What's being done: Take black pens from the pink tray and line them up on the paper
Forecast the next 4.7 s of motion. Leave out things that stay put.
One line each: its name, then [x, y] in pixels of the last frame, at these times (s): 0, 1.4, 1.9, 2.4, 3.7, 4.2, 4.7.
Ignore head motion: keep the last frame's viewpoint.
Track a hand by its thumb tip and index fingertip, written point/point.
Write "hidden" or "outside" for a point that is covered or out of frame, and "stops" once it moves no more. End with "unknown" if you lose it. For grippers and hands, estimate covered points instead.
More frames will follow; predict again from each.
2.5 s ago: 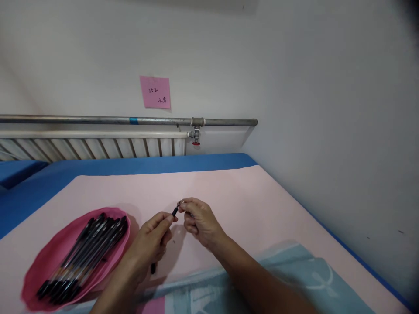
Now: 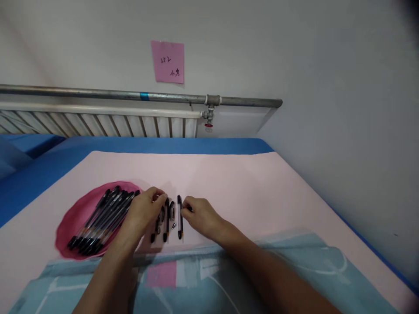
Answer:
clear and black pen cap: hidden [191, 208] [188, 220] [182, 212] stops
left hand: [166, 195]/[167, 196] [177, 210]/[183, 211] [177, 211]/[181, 213] [176, 212]/[179, 211] [125, 188]/[125, 190] [125, 188]/[125, 191] [127, 200]/[125, 205]
right hand: [184, 209]/[183, 212] [184, 215]/[182, 216] [185, 230]/[184, 230] [190, 214]/[181, 206] [190, 210]/[183, 209] [190, 210]/[182, 209] [193, 205]/[184, 202]

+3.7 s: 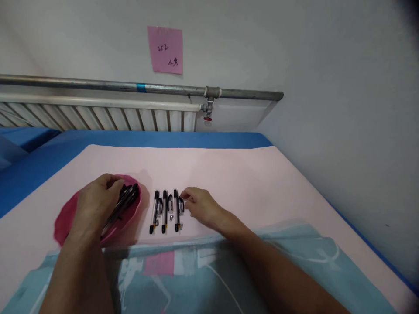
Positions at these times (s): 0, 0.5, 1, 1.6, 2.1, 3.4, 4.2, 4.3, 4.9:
black pen barrel: hidden hidden hidden [104, 187] [171, 208] [174, 205] stops
clear and black pen cap: hidden hidden hidden [113, 164] [190, 177] hidden [203, 181] stops
left hand: [123, 181]/[123, 183] [122, 181]/[123, 184] [125, 192]/[123, 198] [118, 173]/[118, 177] [186, 186]/[185, 193] [192, 186]/[188, 197] stops
right hand: [188, 203]/[181, 202] [188, 203]/[181, 202] [191, 197]/[182, 195] [190, 194]/[184, 193] [193, 172]/[184, 177] [187, 178]/[188, 181] [188, 179]/[186, 179] [188, 178]/[186, 179] [190, 177]/[189, 181]

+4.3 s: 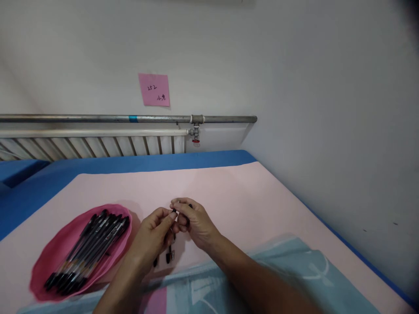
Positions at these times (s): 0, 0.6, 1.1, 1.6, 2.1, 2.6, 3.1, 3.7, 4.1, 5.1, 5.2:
black pen barrel: [164, 233] [165, 232] [165, 232] [167, 240] [166, 238] [176, 243] [175, 238] stops
thin ink refill: hidden hidden hidden [183, 205] [178, 211] [195, 209] [187, 235] [178, 239] stops
clear and black pen cap: [190, 206] [191, 205] [191, 206] [193, 205] [195, 203] [192, 206] [190, 208] [187, 213] [185, 221] [186, 234] [186, 232]
left hand: [179, 211]/[177, 222] [178, 211]/[177, 223] [179, 212]/[177, 224] [182, 216]/[179, 228] [180, 215]/[177, 226] [182, 219]/[177, 231] unknown
right hand: [176, 204]/[175, 205] [177, 203]/[177, 207] [176, 204]/[176, 205] [197, 187]/[198, 189] [181, 204]/[184, 201] [204, 188]/[208, 188] [183, 214]/[184, 212] [180, 217]/[183, 217] [180, 226]/[179, 228] [183, 246]/[184, 248] [182, 242]/[182, 242]

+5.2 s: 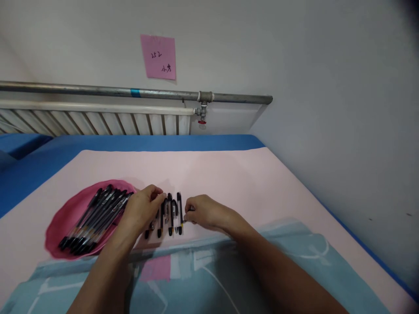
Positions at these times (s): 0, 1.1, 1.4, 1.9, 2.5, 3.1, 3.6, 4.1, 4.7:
black pen barrel: hidden hidden hidden hidden [108, 205] [159, 206] [165, 213] [167, 207] [173, 207]
clear and black pen cap: [191, 209] [183, 205] [183, 205] [183, 205] [183, 205] hidden hidden hidden hidden
clear and black pen cap: hidden hidden hidden hidden [117, 184] [175, 180] [198, 173] [201, 184] [202, 183]
left hand: [164, 193]/[163, 195] [130, 185]/[129, 187] [110, 190]/[110, 195] [126, 205]/[120, 212] [118, 192]/[115, 200] [171, 186]/[170, 188] [182, 197]/[178, 204] [182, 191]/[177, 199] [185, 189]/[180, 203]
right hand: [187, 218]/[186, 218] [192, 200]/[185, 200] [194, 196]/[189, 195] [195, 197]/[189, 196] [195, 195]/[189, 197] [183, 180]/[176, 185] [202, 170]/[198, 173] [187, 178]/[190, 184] [187, 179]/[189, 181]

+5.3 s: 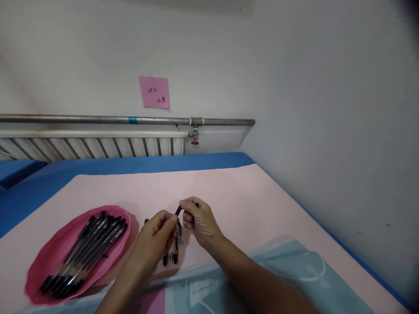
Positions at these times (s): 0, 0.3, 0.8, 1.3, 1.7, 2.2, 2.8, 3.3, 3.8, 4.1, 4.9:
black pen barrel: [168, 233] [168, 233] [169, 234] [169, 234] [168, 234] [168, 234] [168, 234] [165, 232] [166, 242] [173, 243] [184, 242]
thin ink refill: hidden hidden hidden hidden hidden hidden hidden hidden [190, 207] [199, 202] [191, 230]
clear and black pen cap: [196, 205] [196, 205] [195, 205] [196, 205] [195, 205] [194, 208] [194, 208] [200, 201] [213, 194] [219, 189] [198, 204]
left hand: [180, 213]/[175, 230] [179, 215]/[175, 229] [180, 215]/[177, 231] [178, 214]/[177, 228] [177, 214]/[176, 229] [178, 214]/[175, 229] [178, 213]/[175, 229] [175, 213]/[171, 227] [181, 221]/[175, 238] [184, 221]/[182, 233] [181, 219]/[180, 221]
right hand: [181, 201]/[186, 206] [181, 203]/[183, 206] [180, 203]/[184, 207] [181, 203]/[184, 206] [179, 204]/[184, 207] [180, 204]/[181, 205] [181, 201]/[181, 204] [187, 198]/[190, 199] [200, 189]/[206, 187] [211, 186]/[216, 185] [188, 209]/[190, 206]

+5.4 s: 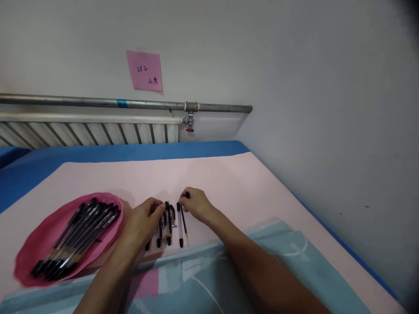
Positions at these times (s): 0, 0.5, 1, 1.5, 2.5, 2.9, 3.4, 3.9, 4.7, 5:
clear and black pen cap: [187, 194] [184, 198] [185, 198] [185, 198] [184, 197] [184, 197] [184, 198] [181, 201] stops
left hand: [165, 203]/[164, 208] [150, 200]/[152, 200] [166, 202]/[167, 199] [166, 203]/[169, 202] [152, 201]/[154, 203] [146, 208]/[149, 203] [143, 213]/[147, 209] [149, 225]/[150, 211] [163, 208]/[173, 201] [164, 208]/[174, 204]
right hand: [180, 201]/[181, 200] [181, 203]/[180, 204] [180, 202]/[179, 202] [181, 202]/[179, 202] [181, 202]/[179, 203] [181, 202]/[179, 203] [181, 202]/[178, 203] [180, 208]/[177, 209] [176, 202]/[174, 204] [175, 203]/[174, 204]

